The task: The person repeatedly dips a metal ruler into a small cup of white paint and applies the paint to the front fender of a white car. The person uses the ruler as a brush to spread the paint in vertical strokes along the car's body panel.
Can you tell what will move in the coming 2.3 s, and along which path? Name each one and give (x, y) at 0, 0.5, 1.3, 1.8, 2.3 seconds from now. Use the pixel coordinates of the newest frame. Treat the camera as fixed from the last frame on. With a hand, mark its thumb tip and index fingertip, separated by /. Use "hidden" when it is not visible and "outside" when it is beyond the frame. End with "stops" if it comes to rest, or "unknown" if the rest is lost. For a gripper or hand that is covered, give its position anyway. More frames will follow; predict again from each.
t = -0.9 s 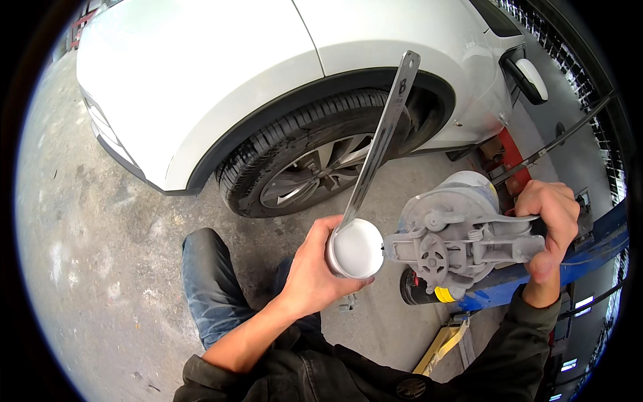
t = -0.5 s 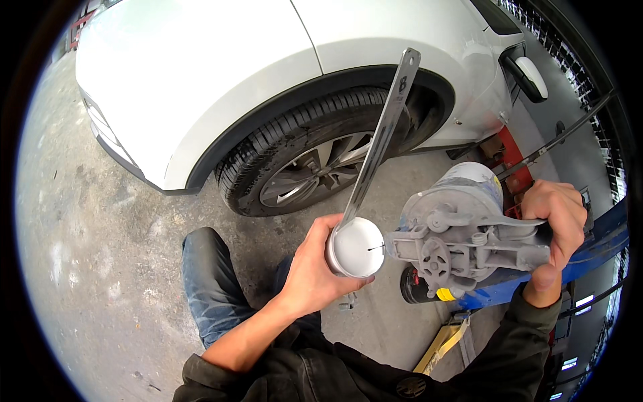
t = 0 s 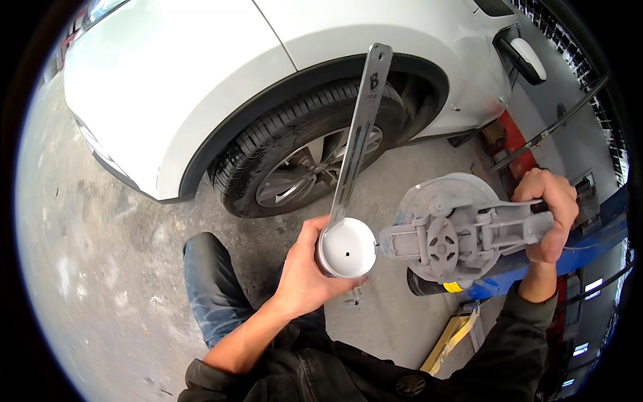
small cup of white paint: (347, 248) (320, 254) (329, 258) (327, 263) (306, 252)
metal ruler: (361, 131) (281, 150) (294, 164) (352, 160) (496, 173)
paint can with gray pouring lid: (450, 229) (408, 280) (384, 310) stops
left hand: (362, 280)/(337, 224) (336, 286)/(310, 232) (342, 289)/(323, 236) (337, 293)/(320, 238) (323, 283)/(301, 226)
right hand: (555, 241)/(532, 207) (430, 276)/(417, 282) (418, 258)/(420, 255) (352, 206)/(357, 190) (462, 188)/(464, 171)

